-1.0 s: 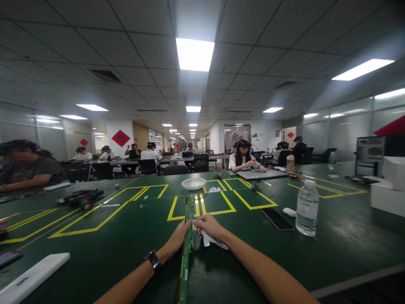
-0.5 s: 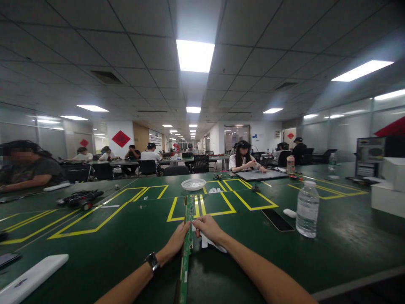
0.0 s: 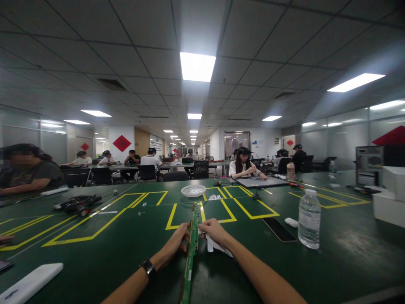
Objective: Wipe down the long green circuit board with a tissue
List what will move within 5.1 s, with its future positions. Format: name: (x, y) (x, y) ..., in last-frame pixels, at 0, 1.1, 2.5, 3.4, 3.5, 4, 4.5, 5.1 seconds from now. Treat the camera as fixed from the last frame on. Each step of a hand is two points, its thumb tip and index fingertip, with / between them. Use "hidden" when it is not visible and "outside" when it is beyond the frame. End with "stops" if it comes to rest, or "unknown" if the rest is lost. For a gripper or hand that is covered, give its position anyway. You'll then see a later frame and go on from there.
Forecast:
long green circuit board: (193, 240) (215, 229) (221, 236) (193, 246) (196, 245) (197, 252) (188, 259) (201, 252)
white tissue-like strip with blue tip: (213, 244) (229, 235) stops
left hand: (186, 224)/(193, 227) (183, 230)/(185, 229) (188, 239)/(192, 238) (186, 226)/(184, 228) (185, 227)/(184, 226) (188, 245)/(196, 238) (187, 246)/(190, 247) (186, 233)/(189, 237)
right hand: (199, 226)/(201, 235) (235, 221)/(235, 213) (212, 227)/(215, 219) (180, 246)/(178, 243) (189, 233)/(187, 232) (229, 223)/(233, 222) stops

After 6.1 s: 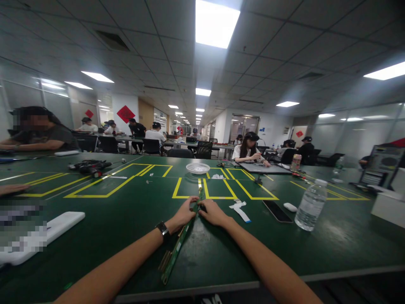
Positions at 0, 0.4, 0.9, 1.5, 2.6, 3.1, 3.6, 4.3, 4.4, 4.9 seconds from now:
long green circuit board: (189, 223) (185, 219) (186, 216) (186, 224) (187, 223) (188, 226) (190, 226) (213, 201) stops
white tissue-like strip with blue tip: (239, 209) (239, 209) (217, 210) (208, 217) (212, 217) (211, 218) (216, 221) (237, 212) stops
left hand: (195, 215)/(200, 200) (192, 207)/(194, 194) (193, 203)/(196, 195) (197, 197)/(198, 200) (198, 198)/(197, 199) (197, 199)/(198, 199) (200, 200)/(201, 201) (194, 202)/(194, 194) (194, 204)/(194, 195) (195, 207)/(197, 201)
right hand: (200, 211)/(198, 205) (230, 200)/(235, 199) (220, 203)/(219, 199) (200, 203)/(199, 203) (200, 203)/(200, 208) (198, 203)/(198, 211) (201, 205)/(202, 213) (235, 200)/(235, 197) stops

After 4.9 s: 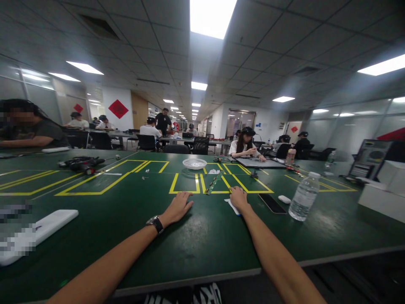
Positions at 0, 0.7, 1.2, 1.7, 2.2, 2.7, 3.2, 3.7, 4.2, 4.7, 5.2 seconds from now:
long green circuit board: (214, 183) (204, 201) (195, 212) (192, 209) (184, 214) (190, 213) (183, 212) (186, 215) stops
white tissue-like strip with blue tip: (233, 206) (233, 206) (233, 206) (233, 206) (222, 206) (223, 207) (220, 211) (212, 217) (214, 211) stops
left hand: (193, 202)/(194, 196) (192, 199)/(194, 197) (193, 203)/(196, 199) (190, 210)/(199, 200) (190, 211)/(197, 200) (190, 198)/(190, 195) (192, 188)/(190, 195) (197, 192)/(197, 193) stops
right hand: (233, 194)/(230, 189) (204, 192)/(202, 192) (197, 205)/(193, 200) (223, 195)/(229, 194) (214, 192)/(218, 191) (216, 196)/(221, 191) (212, 196)/(212, 194) (198, 195)/(199, 200) (200, 192)/(202, 196) stops

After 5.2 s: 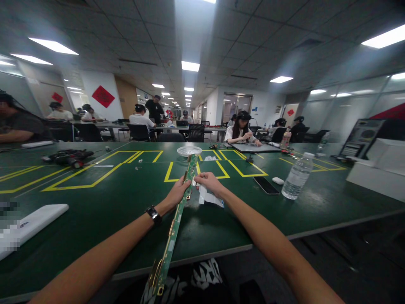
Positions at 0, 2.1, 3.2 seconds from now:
long green circuit board: (182, 203) (200, 191) (200, 191)
white tissue-like strip with blue tip: (209, 197) (216, 192) (216, 192)
left hand: (193, 180)/(193, 178) (179, 183)/(178, 182) (188, 191)/(189, 188)
right hand: (194, 179)/(195, 182) (220, 182)/(223, 176) (218, 182)/(213, 176)

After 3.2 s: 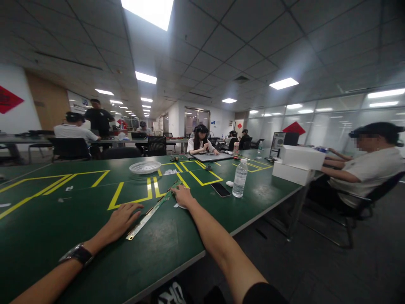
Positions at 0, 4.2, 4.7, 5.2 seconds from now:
right hand: (177, 194)/(172, 190) (188, 207)/(185, 207) (188, 209)/(185, 208) (184, 203)/(186, 203)

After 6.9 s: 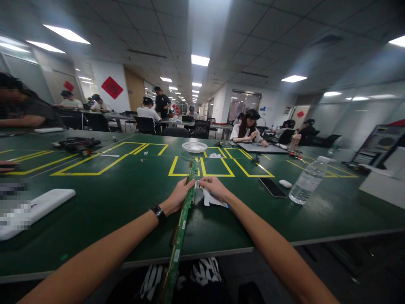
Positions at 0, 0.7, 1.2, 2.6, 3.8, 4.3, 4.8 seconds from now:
long green circuit board: (187, 205) (187, 203) (187, 203) (208, 185) (206, 181) (196, 197) (206, 201)
white tissue-like strip with blue tip: (211, 198) (213, 200) (214, 201) (238, 194) stops
left hand: (196, 181)/(197, 182) (197, 181)/(197, 183) (196, 181)/(197, 187) (183, 178)/(185, 176) (194, 191)/(197, 193) (195, 184)/(195, 192) (195, 183)/(195, 192)
right hand: (198, 182)/(201, 187) (198, 185)/(199, 188) (196, 186)/(198, 189) (227, 181)/(227, 179) (224, 177)/(219, 172) (195, 188)/(201, 186) (198, 193)/(199, 187)

